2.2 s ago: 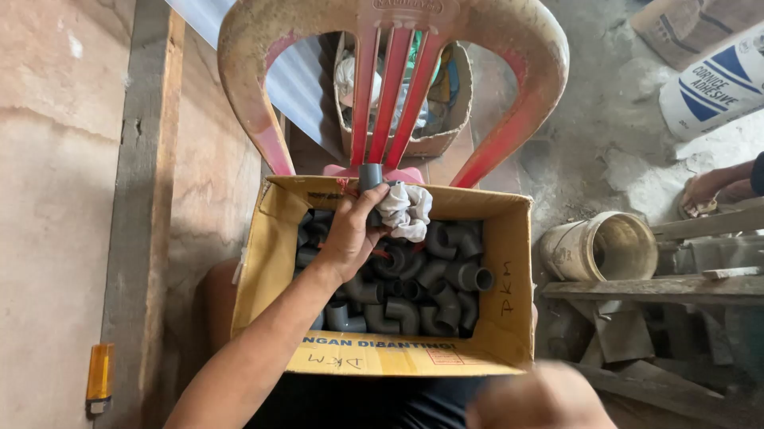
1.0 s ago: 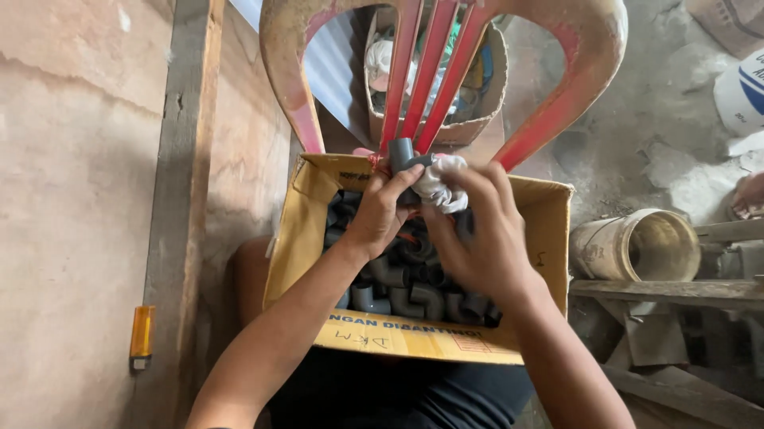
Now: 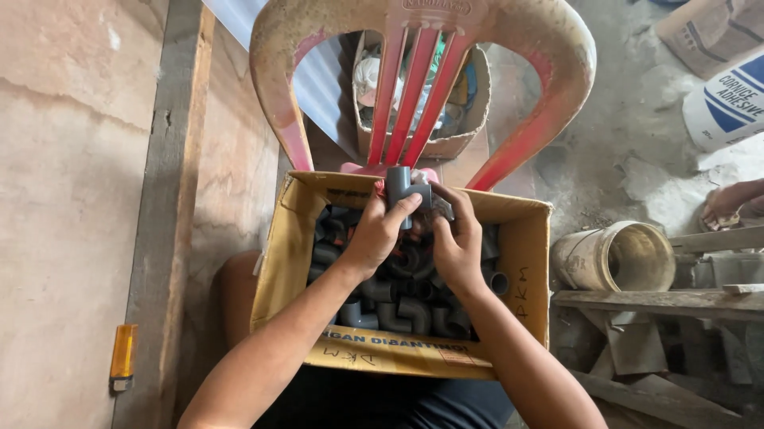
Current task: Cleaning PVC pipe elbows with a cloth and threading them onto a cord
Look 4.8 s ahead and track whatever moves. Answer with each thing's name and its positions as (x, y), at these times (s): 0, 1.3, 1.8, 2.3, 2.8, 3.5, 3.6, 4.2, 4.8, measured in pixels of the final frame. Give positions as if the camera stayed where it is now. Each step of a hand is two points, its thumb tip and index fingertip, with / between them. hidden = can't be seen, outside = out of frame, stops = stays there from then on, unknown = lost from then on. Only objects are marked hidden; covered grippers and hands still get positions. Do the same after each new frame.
grey PVC tee fitting: (405, 194) (396, 189) (402, 194) (393, 185) (405, 194) (411, 198) (414, 205) (423, 197) (434, 196)
white cloth: (432, 200) (418, 194) (431, 207) (424, 209) (421, 220) (435, 213) (434, 212) (446, 214) (457, 206)
red cord: (380, 187) (371, 178) (382, 179) (371, 175) (387, 186) (398, 202) (404, 248) (399, 217) (392, 198)
left hand: (430, 189)/(418, 189) (414, 185)/(407, 191) (420, 192)/(413, 199) (410, 185)/(404, 194) (422, 190)/(415, 203) (423, 197)/(422, 211) (410, 185)/(423, 223) (432, 209)/(419, 196) (429, 211)/(420, 185)
right hand: (437, 208)/(434, 181) (418, 222)/(419, 194) (427, 215)/(439, 193) (440, 213)/(440, 183) (420, 222)/(418, 203) (432, 203)/(421, 225) (425, 207)/(422, 218) (450, 196)/(434, 216) (465, 188)/(448, 208)

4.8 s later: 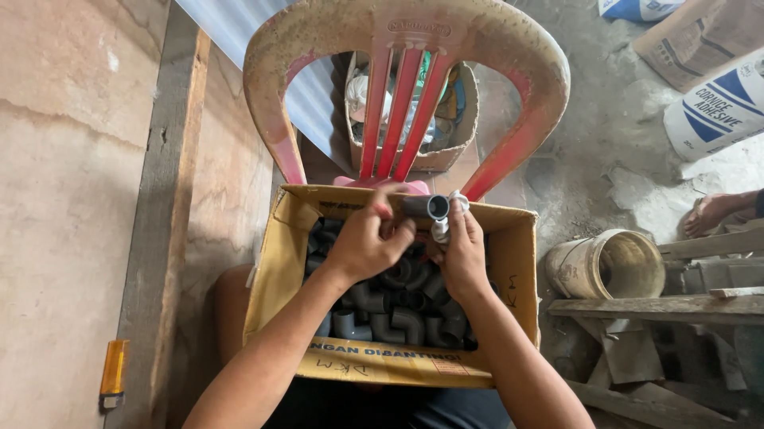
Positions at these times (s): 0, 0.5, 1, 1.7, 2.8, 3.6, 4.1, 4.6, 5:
grey PVC tee fitting: (424, 209) (412, 212) (400, 216) (401, 215) (413, 206) (414, 219) (394, 213) (402, 207) (402, 212)
white cloth: (446, 218) (437, 223) (425, 226) (426, 224) (433, 221) (437, 219) (430, 228) (438, 205) (436, 211)
red cord: (383, 211) (391, 248) (379, 249) (381, 248) (381, 206) (384, 223) (386, 249) (376, 203) (378, 208)
left hand: (419, 223)/(410, 198) (396, 203)/(403, 219) (401, 191)/(400, 223) (403, 191)/(393, 228) (410, 219)/(402, 206) (406, 239)/(407, 207) (392, 188)/(390, 220) (403, 202)/(400, 228) (398, 202)/(401, 223)
right hand: (454, 200)/(437, 220) (439, 210)/(428, 227) (425, 220)/(420, 233) (428, 213)/(419, 233) (438, 205)/(424, 226) (436, 206)/(424, 229) (429, 224)/(425, 231) (440, 219)/(436, 221) (439, 217)/(440, 217)

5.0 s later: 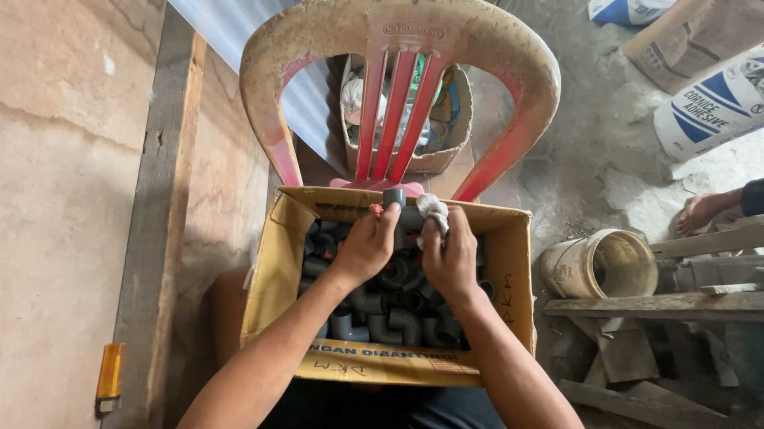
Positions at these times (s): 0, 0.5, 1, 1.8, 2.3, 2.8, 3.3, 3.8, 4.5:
grey PVC tee fitting: (400, 214) (393, 211) (410, 222) (402, 222) (410, 221) (403, 220) (417, 227) (409, 225) (409, 240)
white cloth: (433, 213) (425, 221) (421, 251) (417, 241) (423, 244) (433, 229) (429, 230) (426, 231) hidden
red cord: (376, 211) (371, 212) (390, 228) (378, 214) (401, 238) (377, 215) (413, 243) (393, 221) (388, 220)
left hand: (395, 205)/(398, 226) (390, 204)/(388, 204) (409, 221)/(407, 223) (400, 209)/(395, 211) (422, 230)/(411, 208) (398, 210)/(397, 216) (427, 237)/(415, 214) (412, 217)/(398, 211) (407, 221)/(410, 234)
right hand: (437, 220)/(437, 219) (418, 228)/(425, 199) (439, 214)/(420, 218) (430, 218)/(423, 237) (435, 213)/(404, 210) (465, 209)/(449, 187) (441, 217)/(418, 233) (435, 216)/(422, 218) (426, 228)/(424, 210)

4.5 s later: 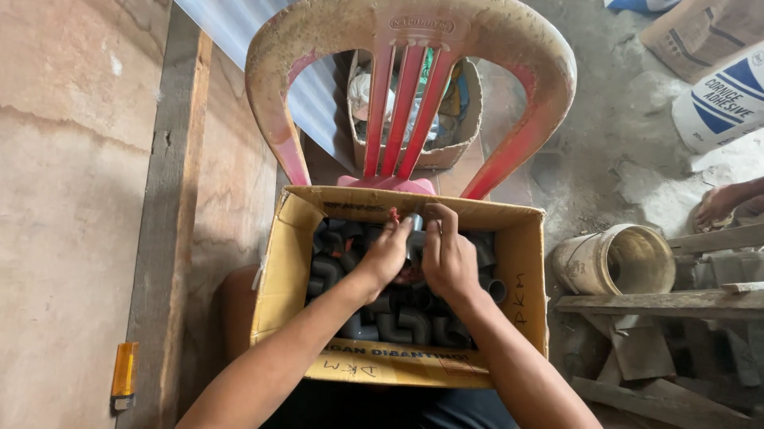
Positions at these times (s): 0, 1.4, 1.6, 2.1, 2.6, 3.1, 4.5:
grey PVC tee fitting: (415, 236) (413, 222) (409, 237) (417, 224) (423, 224) (424, 220) (419, 231)
white cloth: hidden (429, 228) (433, 225) (425, 240) (445, 229) (468, 215) (444, 219)
red cord: (394, 216) (397, 215) (385, 221) (411, 226) (413, 241) (392, 213) (398, 215)
left hand: (413, 218)/(416, 230) (411, 216)/(403, 207) (407, 218)/(416, 242) (414, 221)/(411, 211) (426, 233)/(424, 202) (424, 212)/(430, 201) (420, 221)/(418, 219)
right hand: (433, 224)/(431, 206) (440, 214)/(430, 228) (427, 227)/(434, 215) (430, 219)/(427, 228) (431, 213)/(423, 229) (489, 203)/(471, 199) (454, 211)/(443, 214)

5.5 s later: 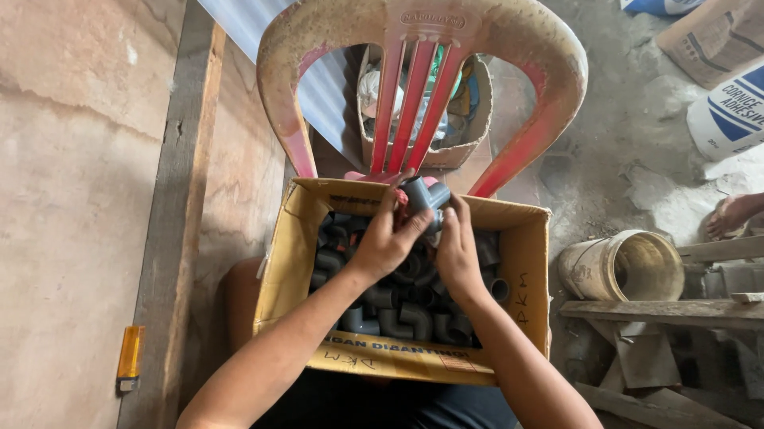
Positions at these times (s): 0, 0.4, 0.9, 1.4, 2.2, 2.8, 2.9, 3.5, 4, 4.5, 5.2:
grey PVC tee fitting: (425, 200) (419, 208) (423, 225) (424, 237) (424, 239) (427, 220) (428, 215) (414, 217) (407, 210) (426, 215) (409, 220)
white cloth: (443, 219) (459, 216) (462, 217) (447, 220) (452, 222) (456, 224) (454, 220) (433, 228) (428, 223) (460, 221) (435, 225)
red cord: (401, 198) (386, 204) (384, 197) (392, 207) (396, 210) (402, 199) (401, 195) (381, 187) (391, 196) (399, 204) (400, 203)
left hand: (428, 213)/(413, 174) (428, 209)/(408, 204) (421, 209)/(423, 219) (428, 205)/(433, 220) (429, 208)/(431, 229) (443, 223)/(432, 205) (441, 217)/(432, 206) (409, 188)/(409, 205) (424, 205)/(408, 201) (451, 221)/(444, 212) (427, 230)/(400, 208)
right hand: (452, 212)/(444, 191) (473, 208)/(469, 184) (481, 209)/(462, 186) (449, 219)/(442, 195) (453, 213)/(434, 200) (467, 198)/(438, 208) (467, 200)/(438, 210) (453, 208)/(432, 210) (411, 229)/(421, 193) (450, 208)/(435, 209) (441, 233)/(441, 187)

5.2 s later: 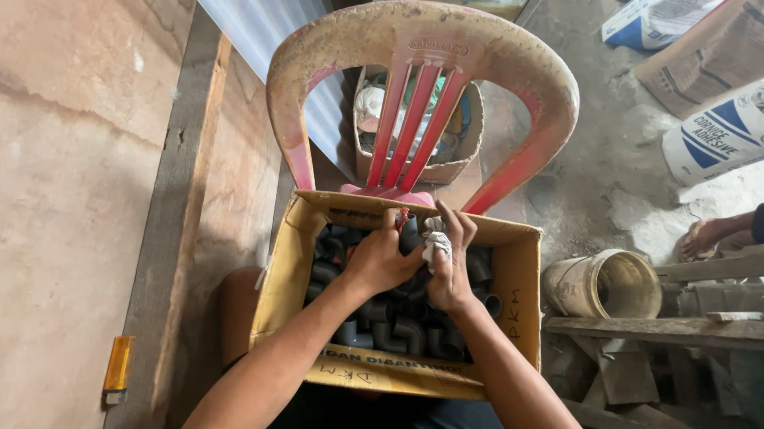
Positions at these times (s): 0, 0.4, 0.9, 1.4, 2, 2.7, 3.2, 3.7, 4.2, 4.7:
grey PVC tee fitting: (409, 235) (408, 227) (400, 217) (405, 228) (391, 233) (390, 250) (402, 236) (401, 251) (398, 247) (395, 249)
white cloth: (436, 241) (457, 232) (425, 235) (416, 247) (416, 237) (409, 252) (422, 255) (434, 246) (427, 229) (422, 243)
red cord: (401, 218) (396, 205) (381, 199) (395, 209) (369, 214) (385, 225) (390, 216) (387, 237) stops
left hand: (427, 245)/(400, 223) (415, 214)/(397, 222) (400, 202)/(392, 210) (403, 212)/(388, 213) (386, 217)/(375, 229) (401, 233)/(381, 250) (398, 229)/(389, 233) (400, 234)/(408, 230) (399, 232)/(411, 221) (396, 234)/(405, 229)
right hand: (441, 249)/(442, 205) (442, 245)/(478, 214) (422, 245)/(428, 219) (403, 255)/(399, 241) (411, 247)/(417, 225) (399, 268)/(400, 277) (418, 272)/(419, 266) (440, 250)/(432, 245) (435, 241)/(431, 204) (420, 247)/(411, 243)

